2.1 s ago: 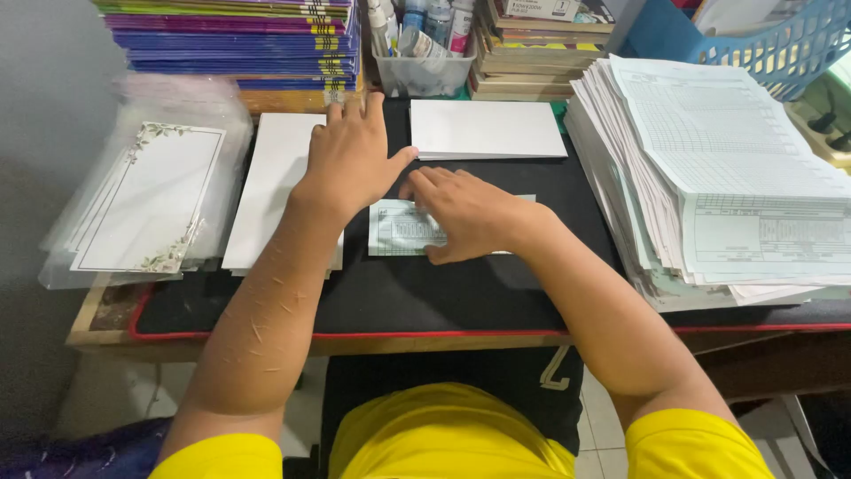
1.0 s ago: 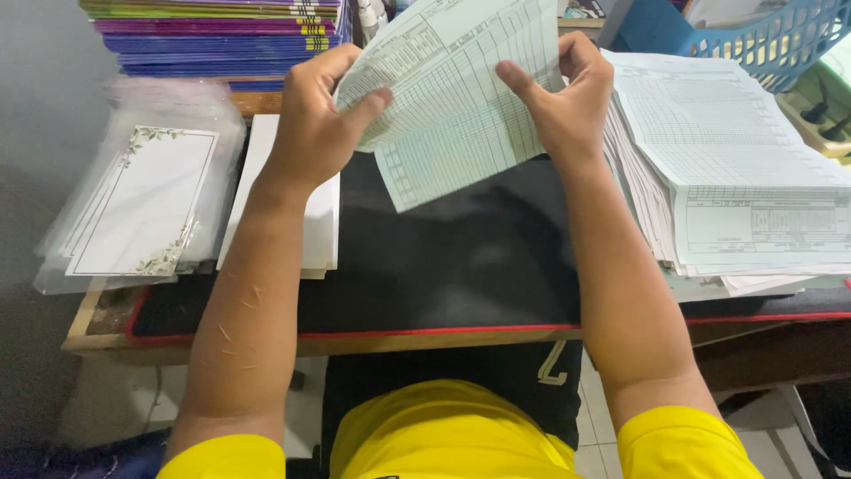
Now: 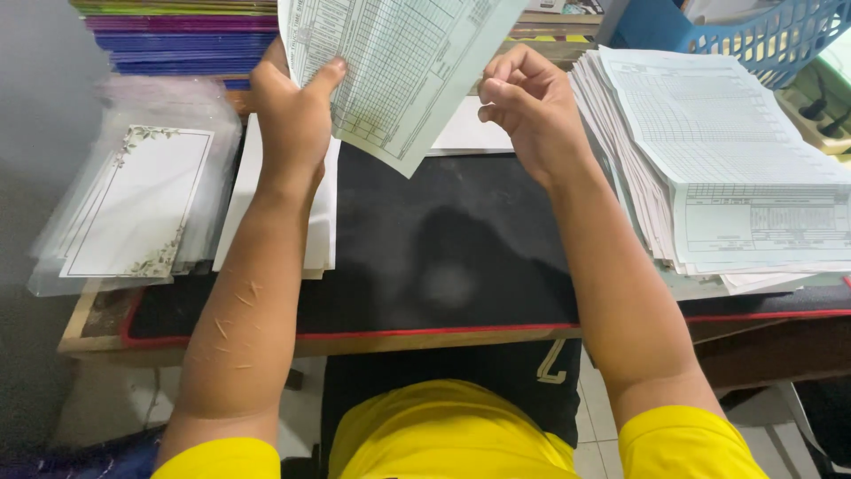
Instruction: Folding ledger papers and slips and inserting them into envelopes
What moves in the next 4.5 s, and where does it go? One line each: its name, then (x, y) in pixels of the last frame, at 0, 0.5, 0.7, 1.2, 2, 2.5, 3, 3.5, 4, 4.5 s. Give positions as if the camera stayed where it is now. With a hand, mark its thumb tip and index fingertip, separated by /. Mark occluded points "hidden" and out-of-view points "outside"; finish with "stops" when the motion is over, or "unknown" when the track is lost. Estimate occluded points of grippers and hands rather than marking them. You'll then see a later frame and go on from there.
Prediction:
pale green ledger sheet: (406, 60) (433, 68) (457, 75) (441, 99) (411, 67) (404, 64) (392, 62) (396, 54) (387, 57) (398, 61)
left hand: (340, 58)/(330, 28) (363, 70)/(357, 48) (393, 115)/(358, 97) (397, 96)/(398, 76) (288, 40)/(272, 5) (272, 25)/outside unknown
right hand: (485, 85)/(503, 88) (509, 66)/(555, 40) (541, 66)/(562, 37) (485, 96)/(481, 63) (539, 54)/(540, 51) (535, 58)/(534, 42) (519, 71)/(516, 57) (532, 64)/(525, 45) (549, 58)/(562, 35) (550, 42)/(580, 35)

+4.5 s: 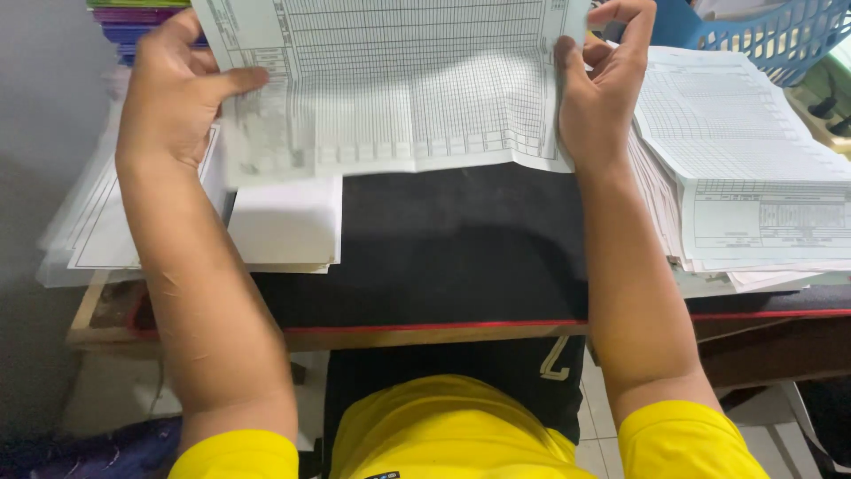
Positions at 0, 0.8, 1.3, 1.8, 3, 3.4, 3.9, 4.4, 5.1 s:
pale green ledger sheet: (406, 56) (379, 38) (382, 41) (398, 53) (798, 124) (774, 129) (757, 145) (747, 112) (732, 148)
left hand: (272, 77)/(254, 28) (199, 31)/(195, 30) (204, 36)/(197, 33) (218, 40)/(205, 24) (273, 54)/(268, 42) (271, 54)/(266, 43) (271, 53)/(264, 43) (269, 58)/(262, 48) (277, 64)/(269, 53)
right hand: (559, 38)/(590, 31) (556, 64)/(535, 33) (535, 58)/(527, 39) (569, 70)/(552, 52) outside (806, 230)/(821, 210) outside/(840, 223) (844, 110)/outside (717, 171)/(708, 124)

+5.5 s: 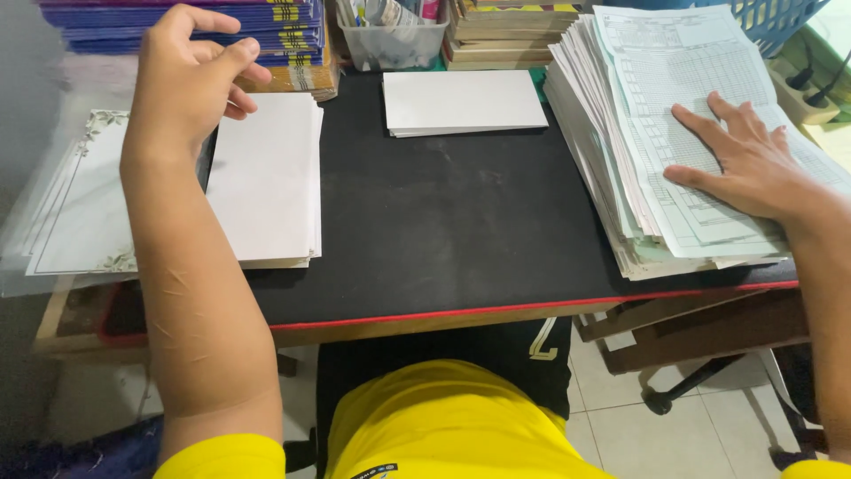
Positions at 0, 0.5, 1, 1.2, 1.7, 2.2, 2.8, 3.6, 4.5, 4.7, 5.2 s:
pale green ledger sheet: (705, 120) (711, 95) stops
white envelope: (464, 100) (464, 100) (464, 100) (464, 100) (462, 93) (442, 38) (442, 83) (429, 109) (450, 120) (451, 116) (458, 100)
left hand: (247, 42)/(238, 31) (261, 45)/(248, 33) (286, 57)/(268, 46) (301, 66)/(277, 50) (394, 123)/(382, 99) (429, 135)/(403, 83) (386, 83)/(401, 70) (400, 97)/(409, 77) (411, 114)/(404, 94) (446, 93)/(424, 75) (427, 121)/(419, 53)
right hand: (667, 170)/(674, 106) (680, 155)/(694, 83) unknown

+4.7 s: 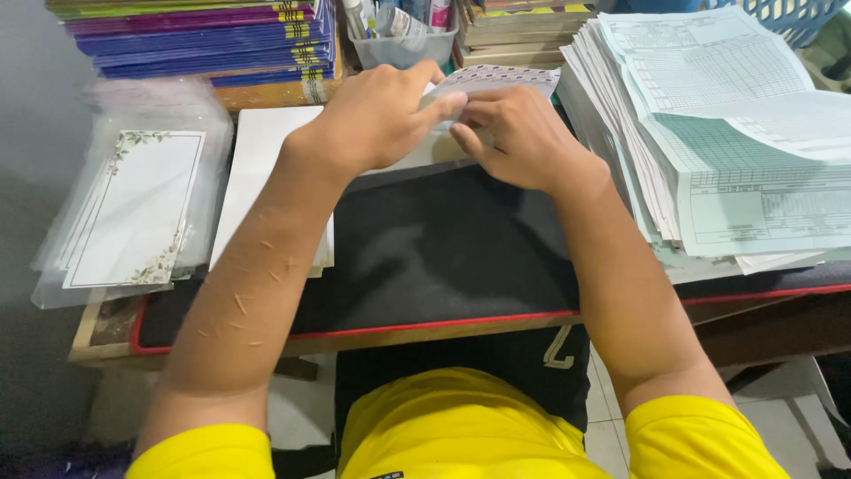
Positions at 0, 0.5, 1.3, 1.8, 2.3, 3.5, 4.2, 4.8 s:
white envelope: (449, 130) (445, 118) (368, 59) (412, 46) (383, 120) (269, 194) (271, 194) (257, 192)
pale green ledger sheet: hidden (444, 86) (488, 212) stops
left hand: (451, 103)/(431, 85) (430, 133)/(422, 65) (323, 44)/outside (309, 33)/(295, 20) (382, 104)/(370, 46) (256, 132)/(218, 127) (267, 154)/(212, 142) (264, 97)/(214, 94)
right hand: (453, 129)/(471, 136) (483, 74)/(500, 79) (462, 102)/(473, 69) (504, 66)/(518, 71) (439, 130)/(447, 125) (382, 191)/(370, 174) (343, 235)/(325, 186) (310, 140)/(351, 125)

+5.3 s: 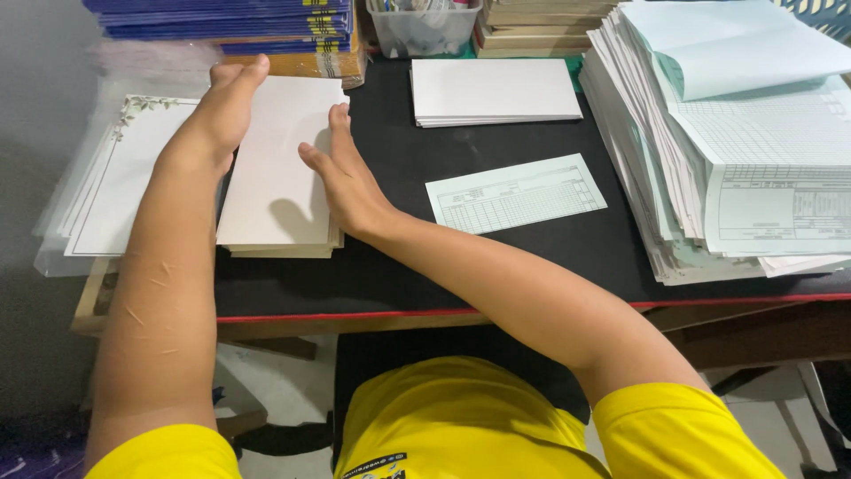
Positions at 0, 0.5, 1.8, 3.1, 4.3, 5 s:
pale green ledger sheet: (738, 56) (738, 56) (738, 56) (738, 56) (709, 52) (779, 57)
white envelope: (282, 162) (307, 194) stops
pale green ledger sheet: (516, 196) (517, 207) (490, 95) (440, 33) (423, 128) (426, 125)
left hand: (260, 57)/(255, 71) (310, 80)/(292, 36) (465, 131)/(457, 62) unknown
right hand: (307, 143)/(340, 104) (475, 230)/(432, 146) (524, 56)/(526, 72) outside/(639, 27) (655, 57)/(717, 31) (801, 88)/(811, 47)

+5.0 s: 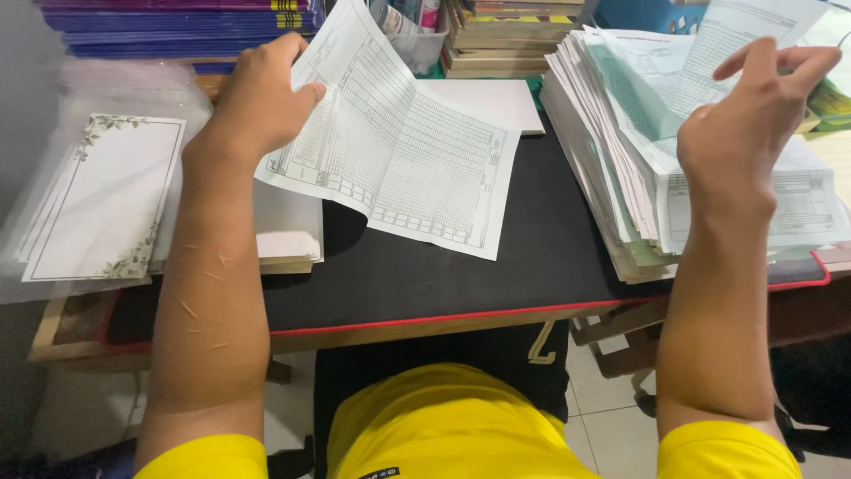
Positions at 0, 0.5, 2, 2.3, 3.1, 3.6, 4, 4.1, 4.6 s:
pale green ledger sheet: (705, 87) (737, 114) (727, 139) (728, 249) (728, 249) (728, 249) (728, 249) (728, 249) hidden
pale green ledger sheet: (399, 146) (392, 148) (403, 148) (419, 138) hidden hidden (717, 130) (707, 134) (700, 140)
left hand: (318, 88)/(308, 74) (315, 90)/(304, 73) (347, 131)/(327, 80) (360, 93)/(353, 79) (363, 75)/(359, 66) (373, 130)/(370, 117) (369, 127)/(361, 110) stops
right hand: (727, 113)/(731, 78) (761, 186)/(778, 158) (617, 168)/(675, 176) (497, 143)/(550, 81) unknown

